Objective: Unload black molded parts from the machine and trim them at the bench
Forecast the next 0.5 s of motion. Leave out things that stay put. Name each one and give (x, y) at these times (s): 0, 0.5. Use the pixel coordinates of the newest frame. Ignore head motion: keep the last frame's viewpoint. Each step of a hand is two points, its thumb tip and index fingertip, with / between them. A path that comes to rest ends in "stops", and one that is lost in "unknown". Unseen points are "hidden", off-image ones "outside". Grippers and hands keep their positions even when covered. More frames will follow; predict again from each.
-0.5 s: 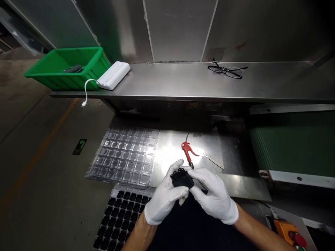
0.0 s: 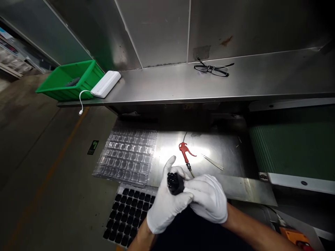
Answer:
left hand: (193, 196)/(177, 158) (178, 203)/(185, 167)

